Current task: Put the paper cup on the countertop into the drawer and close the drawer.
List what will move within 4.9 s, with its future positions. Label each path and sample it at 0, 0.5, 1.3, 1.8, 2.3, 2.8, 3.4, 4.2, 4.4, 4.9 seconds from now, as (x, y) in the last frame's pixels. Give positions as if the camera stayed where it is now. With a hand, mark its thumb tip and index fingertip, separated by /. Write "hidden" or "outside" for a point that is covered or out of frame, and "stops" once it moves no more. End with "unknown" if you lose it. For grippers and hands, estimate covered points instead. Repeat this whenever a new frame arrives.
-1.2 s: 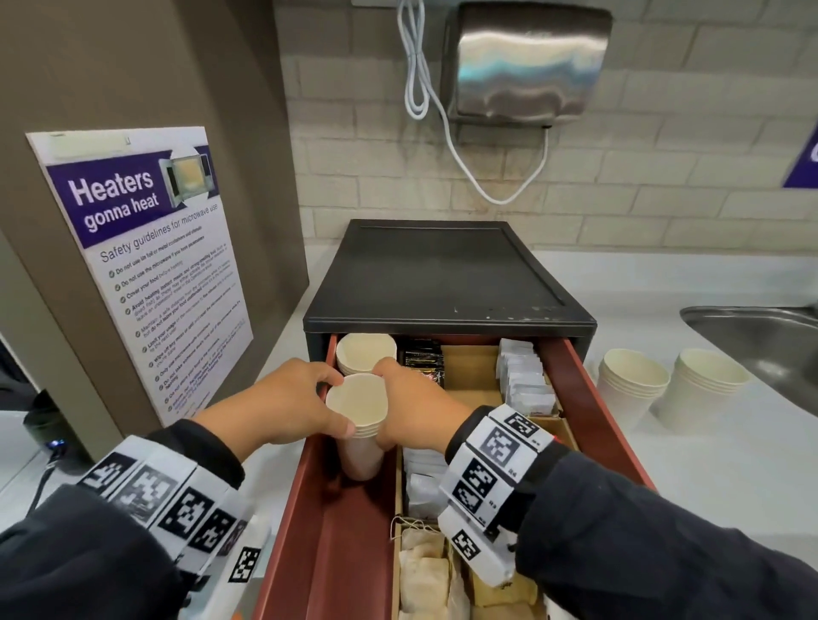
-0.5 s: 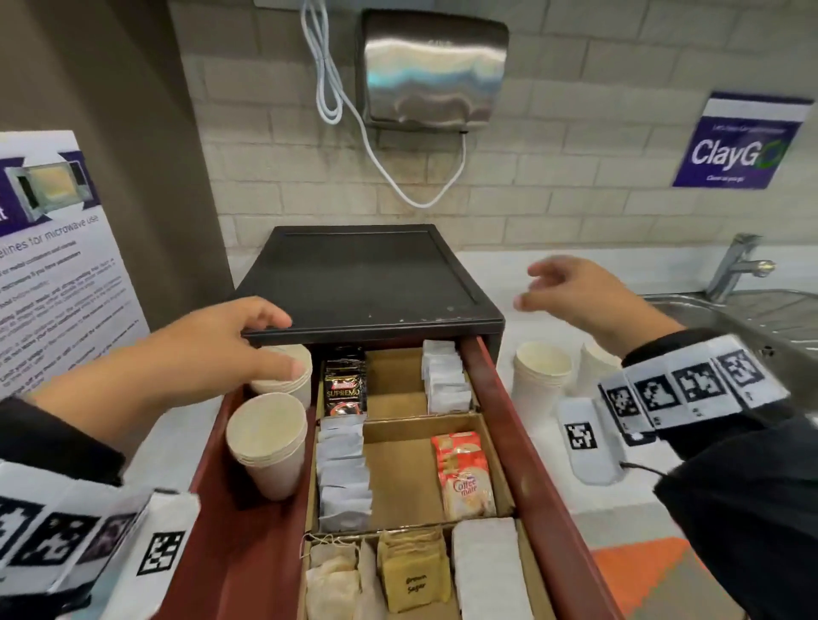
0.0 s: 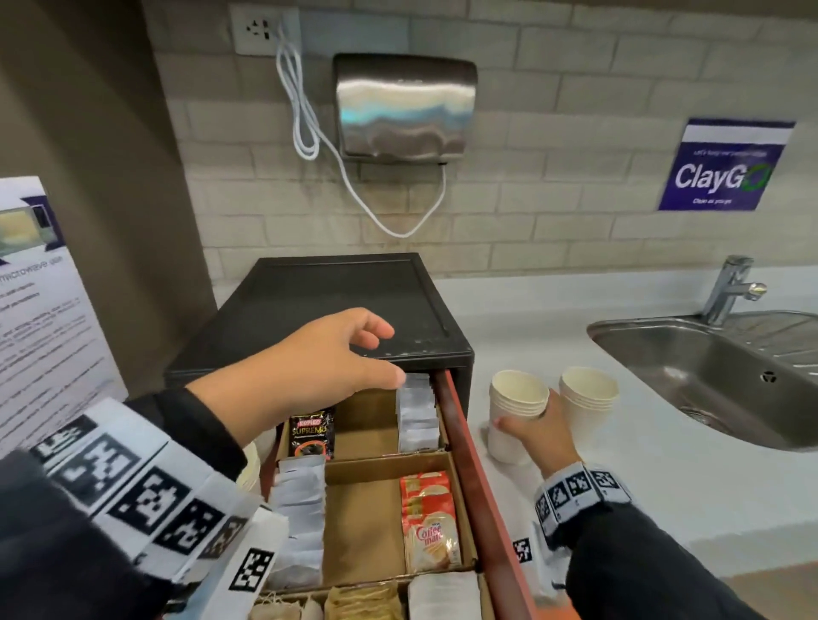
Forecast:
stack of white paper cups: (515, 413) (504, 333) (444, 318) (322, 335) outside outside outside outside stops
stack of white paper cups: (585, 404) (585, 404) (583, 407) (538, 312) (206, 486) (201, 572) (180, 590) outside stops
red-brown plastic drawer: (364, 511) (364, 511) (364, 511) (364, 511) (364, 511) (364, 511) (364, 511) (364, 511) (364, 511) (368, 536)
left hand: (409, 370)/(400, 332) (546, 359)/(516, 299) (480, 329)/(460, 272) (362, 344)/(363, 286) (63, 396)/(85, 307) outside/(57, 449) outside outside outside outside
right hand: (490, 428)/(519, 393) (493, 358)/(490, 292) (555, 421)/(583, 393) (520, 325)/(518, 277) (191, 519)/(159, 459) outside/(195, 524) outside outside/(166, 617) outside/(218, 588) outside

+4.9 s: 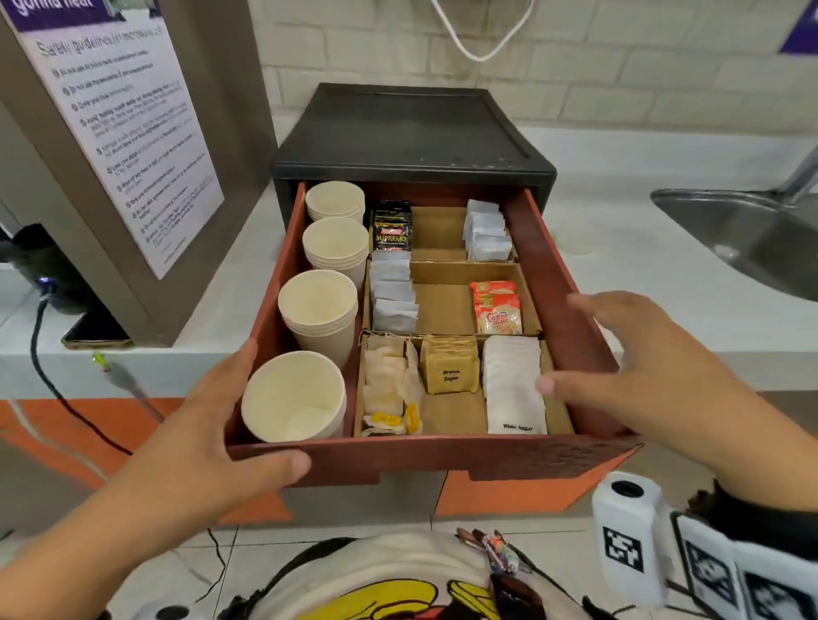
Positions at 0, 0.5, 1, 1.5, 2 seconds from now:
red-brown plastic drawer: (428, 339) (415, 328) (415, 297) (410, 279) (410, 273)
left hand: (311, 491)/(280, 328) (321, 426)/(261, 298) (359, 307)/(301, 228) (371, 227)/(304, 140) (334, 215)/(305, 162)
right hand: (526, 389)/(533, 323) (501, 425)/(560, 291) (462, 298)/(527, 209) (446, 226)/(492, 148) (461, 190)/(490, 163)

